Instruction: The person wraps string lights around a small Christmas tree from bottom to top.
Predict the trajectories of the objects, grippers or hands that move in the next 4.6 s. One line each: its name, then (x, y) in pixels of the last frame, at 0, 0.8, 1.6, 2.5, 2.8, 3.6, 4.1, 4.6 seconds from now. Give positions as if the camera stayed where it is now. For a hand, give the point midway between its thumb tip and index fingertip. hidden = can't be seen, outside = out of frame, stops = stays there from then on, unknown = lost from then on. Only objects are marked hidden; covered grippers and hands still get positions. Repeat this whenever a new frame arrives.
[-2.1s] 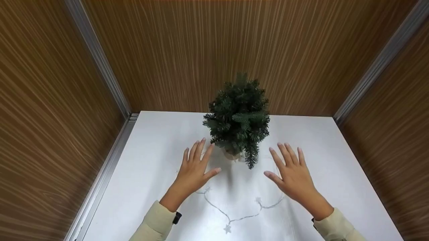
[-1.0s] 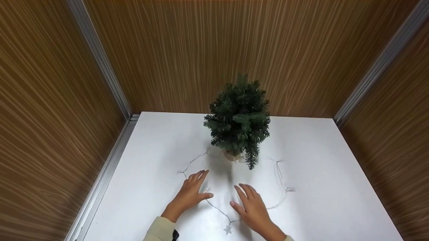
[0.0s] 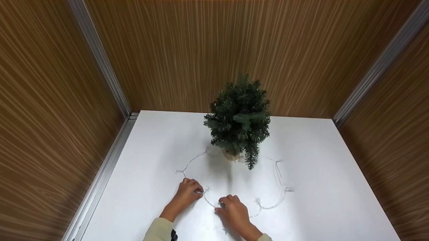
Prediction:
white star string lights: (253, 216) (257, 213) (235, 191) (259, 179) (267, 174) (275, 165) (277, 159) (273, 155)
left hand: (206, 192) (210, 191) (218, 189) (216, 187) (214, 186) (209, 172) (203, 153) (207, 138)
right hand: (221, 204) (229, 201) (240, 189) (270, 173) (278, 170) (293, 164) (293, 165) (299, 165)

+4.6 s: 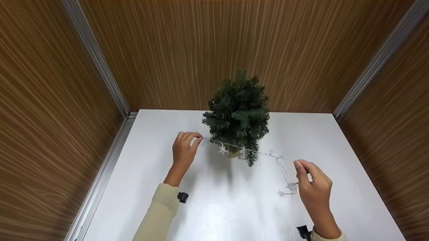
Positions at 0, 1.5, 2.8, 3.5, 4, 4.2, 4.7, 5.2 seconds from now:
white star string lights: (269, 155) (280, 162) (288, 146) (285, 149) (290, 148) (293, 148) (293, 149) (293, 154)
left hand: (206, 136) (218, 138) (217, 137) (239, 149) (284, 153) (292, 149) (293, 148) (292, 146)
right hand: (299, 161) (319, 173) (320, 148) (310, 150) (305, 150) (303, 150) (299, 152) (297, 166)

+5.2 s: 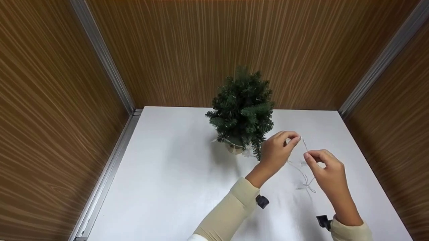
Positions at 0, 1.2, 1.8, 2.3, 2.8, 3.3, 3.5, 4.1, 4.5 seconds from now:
white star string lights: (304, 144) (311, 147) (317, 144) (321, 148) (322, 147) (314, 148) (315, 148) (308, 155) (308, 163)
left hand: (302, 136) (306, 133) (304, 128) (305, 125) (306, 122) (305, 127) (305, 128) (299, 128) (302, 127)
right hand: (309, 154) (321, 167) (344, 176) (349, 183) (357, 184) (357, 176) (357, 171) (348, 163) (345, 161)

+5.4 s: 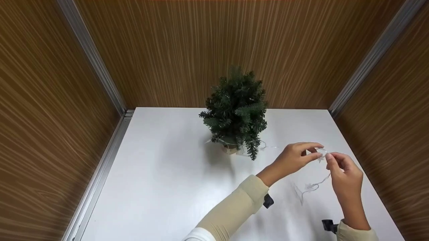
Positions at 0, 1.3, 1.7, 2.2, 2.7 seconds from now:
white star string lights: (320, 153) (316, 132) (315, 122) (313, 113) (307, 106)
left hand: (325, 150) (320, 124) (320, 114) (318, 100) (312, 86)
right hand: (330, 154) (316, 161) (314, 161) (311, 161) (306, 158)

